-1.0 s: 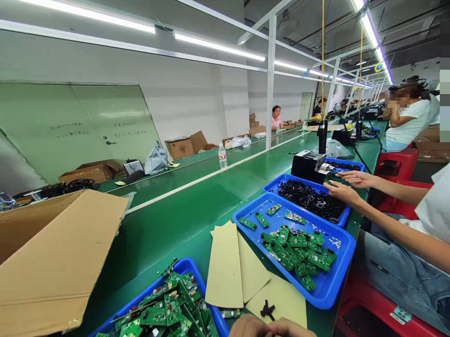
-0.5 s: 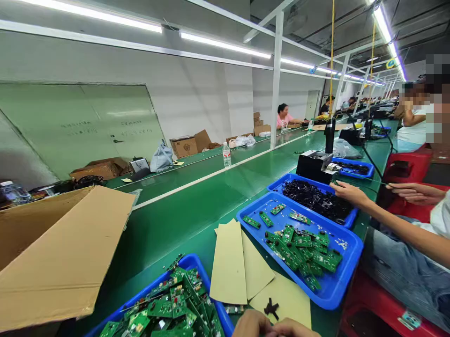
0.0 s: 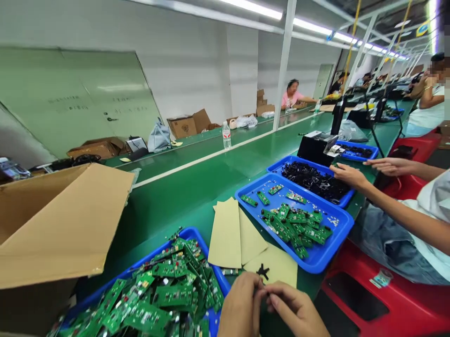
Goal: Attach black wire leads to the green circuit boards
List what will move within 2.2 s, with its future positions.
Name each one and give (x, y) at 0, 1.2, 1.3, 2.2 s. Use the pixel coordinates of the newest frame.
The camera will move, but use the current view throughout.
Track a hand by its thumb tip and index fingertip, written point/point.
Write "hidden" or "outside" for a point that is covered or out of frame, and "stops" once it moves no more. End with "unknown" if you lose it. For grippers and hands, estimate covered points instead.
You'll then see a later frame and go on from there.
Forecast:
left hand: (258, 292)/(264, 296) (275, 289)/(268, 300) (274, 291)/(268, 302) (276, 279)/(270, 275)
right hand: (271, 300)/(259, 299) (277, 317)/(264, 285) (284, 309)/(269, 287) (306, 325)/(297, 310)

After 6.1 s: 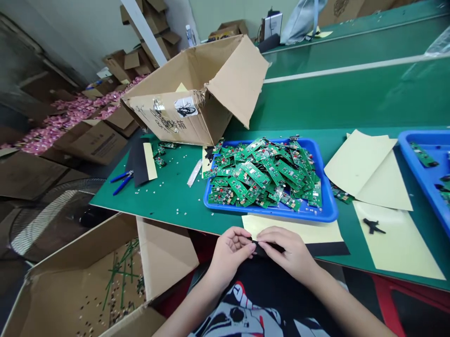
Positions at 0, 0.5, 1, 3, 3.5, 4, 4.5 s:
thin black strip: (255, 243) (257, 237) (281, 229) (396, 234) (393, 195) (401, 199) (396, 219)
green circuit board: hidden hidden hidden (294, 141) (369, 200) (360, 194) (338, 200)
left hand: (259, 246)/(248, 238) (259, 242)/(249, 237) (240, 241)/(243, 238) (290, 145)/(284, 146) (374, 189)/(364, 198) unknown
right hand: (263, 243)/(256, 246) (263, 239)/(259, 237) (289, 226)/(289, 227) (386, 235)/(387, 238) (374, 206)/(398, 199) (398, 211)/(386, 199) (413, 211)/(389, 207)

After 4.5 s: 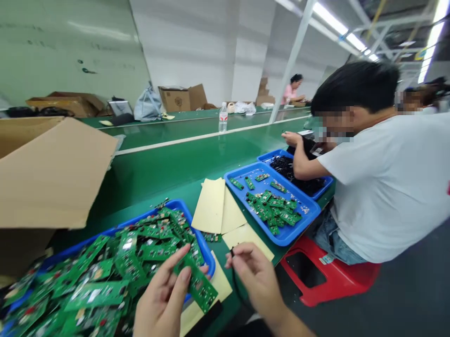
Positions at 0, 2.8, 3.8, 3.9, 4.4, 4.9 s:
thin black strip: (233, 271) (250, 256) (253, 262) (255, 264) (240, 265) (237, 262)
green circuit board: (198, 285) hidden hidden (234, 282) (232, 288) (231, 288)
right hand: (234, 260)/(230, 258) (237, 255)/(235, 251) (244, 264)/(239, 270) (245, 265)/(240, 272) (242, 267)/(237, 272) (241, 267)/(236, 271)

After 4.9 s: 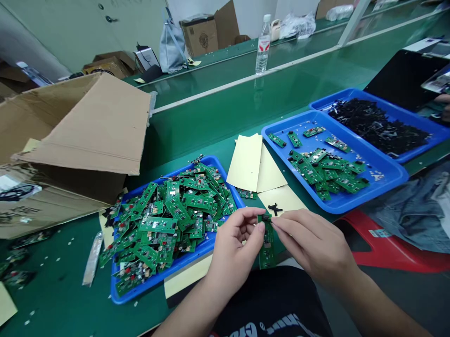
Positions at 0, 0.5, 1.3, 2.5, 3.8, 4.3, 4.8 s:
thin black strip: (273, 221) (273, 222) (287, 219) (263, 233) (249, 242) (254, 231) (260, 229)
green circuit board: (266, 243) (264, 248) (264, 233) (255, 232) (228, 229) (233, 227) (232, 223)
left hand: (266, 225)/(266, 215) (263, 228)/(271, 222) (265, 235)/(267, 213) (267, 240)/(263, 224) (229, 233)/(237, 236) (235, 238)/(240, 236) (227, 231)/(231, 228)
right hand: (278, 226)/(271, 230) (285, 222)/(272, 222) (279, 223)/(288, 188) (273, 237)/(262, 240) (259, 245)/(259, 255) (265, 233)/(265, 245) (274, 239)/(272, 249)

